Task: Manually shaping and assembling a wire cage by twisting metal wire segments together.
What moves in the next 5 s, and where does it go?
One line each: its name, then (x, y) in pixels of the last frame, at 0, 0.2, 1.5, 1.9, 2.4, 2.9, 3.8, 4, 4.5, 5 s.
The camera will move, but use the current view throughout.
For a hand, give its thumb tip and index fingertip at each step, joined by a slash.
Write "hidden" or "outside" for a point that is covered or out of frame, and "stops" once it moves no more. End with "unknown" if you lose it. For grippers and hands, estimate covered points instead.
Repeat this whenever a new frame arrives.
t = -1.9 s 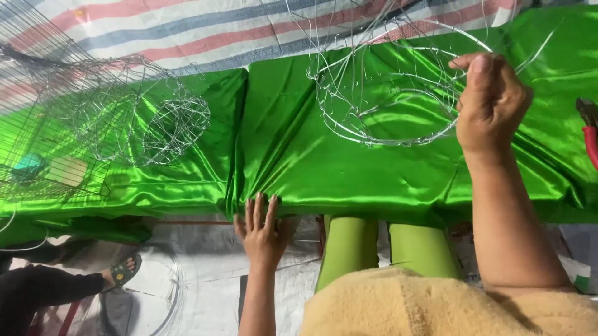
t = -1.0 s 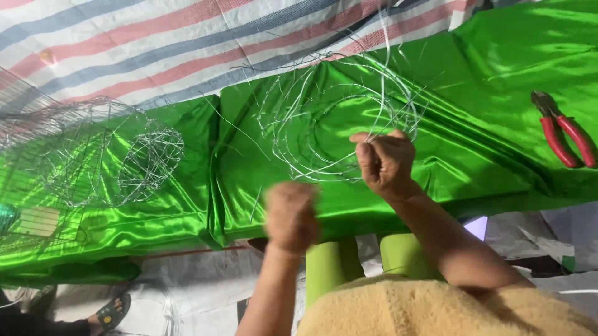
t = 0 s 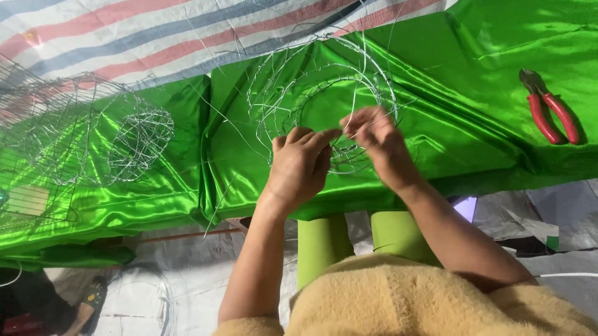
unfinished silver wire hoop cage: (322, 103) (320, 102) (325, 100) (323, 99) (326, 99) (336, 94) (324, 91) (328, 92) (323, 91) (310, 92)
left hand: (330, 151)/(338, 134) (349, 146)/(344, 142) (339, 143)/(334, 145) (343, 138)/(327, 150) (336, 145)/(327, 154) (333, 155)/(340, 150) (343, 138)/(325, 102) (336, 127)/(306, 105) (331, 132)/(327, 105) (310, 123)/(312, 115)
right hand: (359, 130)/(352, 119) (359, 126)/(354, 134) (366, 127)/(385, 87) (373, 120)/(391, 89) (335, 139)/(346, 122) (327, 142)/(339, 134) (336, 142)/(335, 145) (343, 131)/(343, 137) (371, 122)/(365, 114) (360, 120)/(365, 105)

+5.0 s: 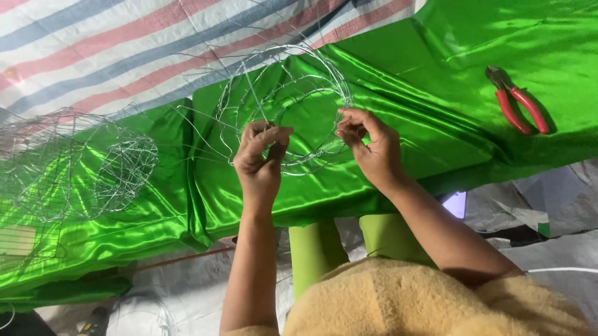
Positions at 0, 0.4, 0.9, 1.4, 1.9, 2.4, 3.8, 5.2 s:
left hand: (287, 139)/(288, 131) (296, 135)/(293, 129) (317, 145)/(306, 120) (316, 132)/(317, 123) (317, 140)/(312, 135) (306, 136)/(303, 135) (267, 145)/(268, 141) (307, 143)/(305, 136)
right hand: (337, 131)/(340, 115) (315, 138)/(326, 133) (313, 139)/(319, 130) (320, 143)/(321, 129) (319, 135)/(321, 130) (318, 159)/(316, 151) (319, 119)/(303, 120) (316, 137)/(305, 134)

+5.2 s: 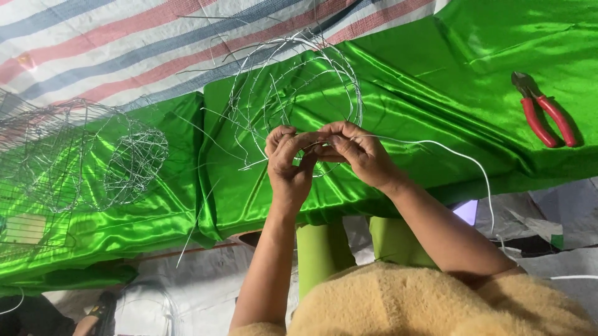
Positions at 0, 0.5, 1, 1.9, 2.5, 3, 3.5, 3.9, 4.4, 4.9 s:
unfinished silver wire hoop cage: (295, 103) (282, 109) (282, 111) (276, 110) (279, 112) (279, 115) (288, 117) (304, 118) (302, 113) (310, 109)
left hand: (321, 145)/(320, 138) (321, 147)/(327, 138) (328, 152)/(318, 148) (307, 142)/(290, 146) (315, 160)/(314, 137) (324, 166)/(322, 162) (297, 139)/(287, 143) (287, 142)/(275, 148) (295, 146)/(268, 131) (310, 146)/(305, 145)
right hand: (331, 138)/(319, 135) (340, 125)/(330, 107) (329, 160)/(326, 98) (318, 132)/(305, 106) (311, 137)/(299, 101) (320, 122)/(289, 113) (323, 124)/(313, 111) (311, 149)/(309, 129) (324, 136)/(308, 135) (317, 152)/(316, 155)

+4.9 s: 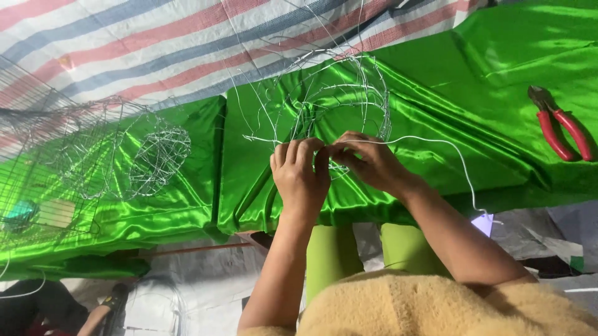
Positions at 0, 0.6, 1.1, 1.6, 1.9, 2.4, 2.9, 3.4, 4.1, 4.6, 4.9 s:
unfinished silver wire hoop cage: (327, 112) (325, 106) (321, 104) (326, 107) (322, 110) (322, 103) (322, 104) (318, 110) (332, 114) (338, 117) (339, 115)
left hand: (326, 148)/(321, 146) (334, 145)/(339, 124) (325, 133)/(332, 117) (334, 132)/(339, 121) (338, 143)/(349, 129) (339, 136)/(347, 131) (360, 133)/(358, 132) (337, 113)/(334, 118) (346, 142)/(342, 147) (357, 148)/(347, 142) (344, 143)/(350, 129)
right hand: (332, 154)/(331, 156) (351, 127)/(342, 130) (345, 125)/(336, 125) (347, 123)/(340, 128) (355, 117)/(348, 123) (350, 152)/(351, 123) (344, 148)/(330, 138) (345, 145)/(321, 143) (326, 143)/(321, 142) (317, 174)/(310, 174) (315, 179)/(315, 165)

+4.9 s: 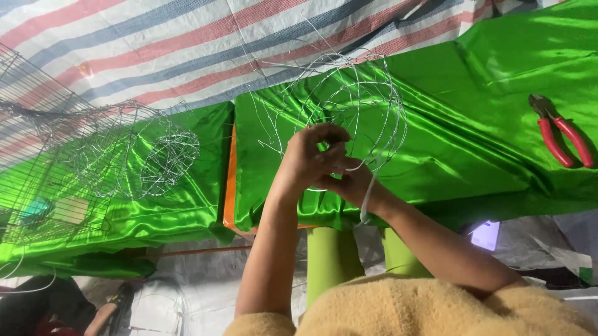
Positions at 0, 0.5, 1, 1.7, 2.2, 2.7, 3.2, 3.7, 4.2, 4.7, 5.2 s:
unfinished silver wire hoop cage: (338, 119) (338, 120) (329, 117) (333, 112) (330, 98) (338, 98) (344, 103) (345, 105) (346, 104) (340, 111) (334, 117)
green satin tablecloth: (420, 134) (420, 134) (420, 134) (420, 134) (420, 134) (409, 137) (410, 137) (408, 136) (413, 136) (419, 138) (419, 138)
left hand: (343, 146)/(349, 132) (330, 129)/(322, 125) (316, 113)/(312, 112) (325, 126)/(307, 72) (269, 156)/(269, 150) (250, 193)/(238, 185) (236, 238)/(241, 238) (222, 242)/(222, 246) (255, 160)/(246, 153) (259, 160)/(258, 151) (340, 154)/(331, 148)
right hand: (316, 181)/(315, 168) (343, 145)/(326, 167) (332, 155)/(337, 129) (356, 135)/(363, 130) (379, 97)/(387, 88) (402, 97)/(414, 94) (417, 97)/(426, 90) (416, 105)/(427, 96) (414, 111)/(426, 101) (383, 127)/(394, 117) (339, 169)/(339, 153)

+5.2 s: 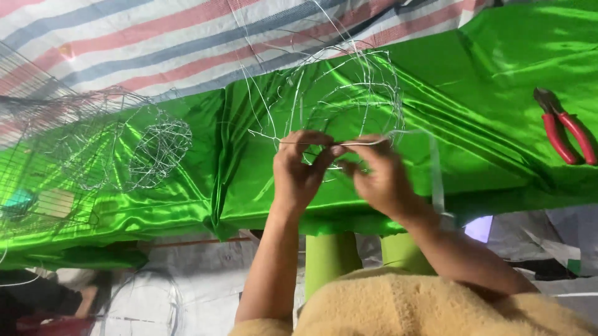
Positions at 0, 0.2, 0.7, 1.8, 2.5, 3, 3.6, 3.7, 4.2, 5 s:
unfinished silver wire hoop cage: (338, 110) (333, 116) (331, 119) (334, 120) (333, 125) (331, 127) (329, 126) (329, 125) (336, 127) (330, 126)
left hand: (343, 149)/(335, 143) (329, 150)/(320, 150) (317, 132)/(305, 137) (339, 125)/(340, 122) (335, 127)/(327, 138) (329, 130)/(326, 138) (334, 129)/(336, 139) (333, 130)/(335, 137) (330, 121)/(330, 130) (316, 138)/(322, 128)
right hand: (341, 164)/(343, 148) (372, 115)/(365, 99) (329, 138)/(328, 131) (342, 118)/(342, 143) (337, 113)/(335, 140) (339, 123)/(325, 127) (340, 111)/(341, 107) (344, 113)/(347, 101) (335, 115)/(321, 96) (335, 117)/(334, 110)

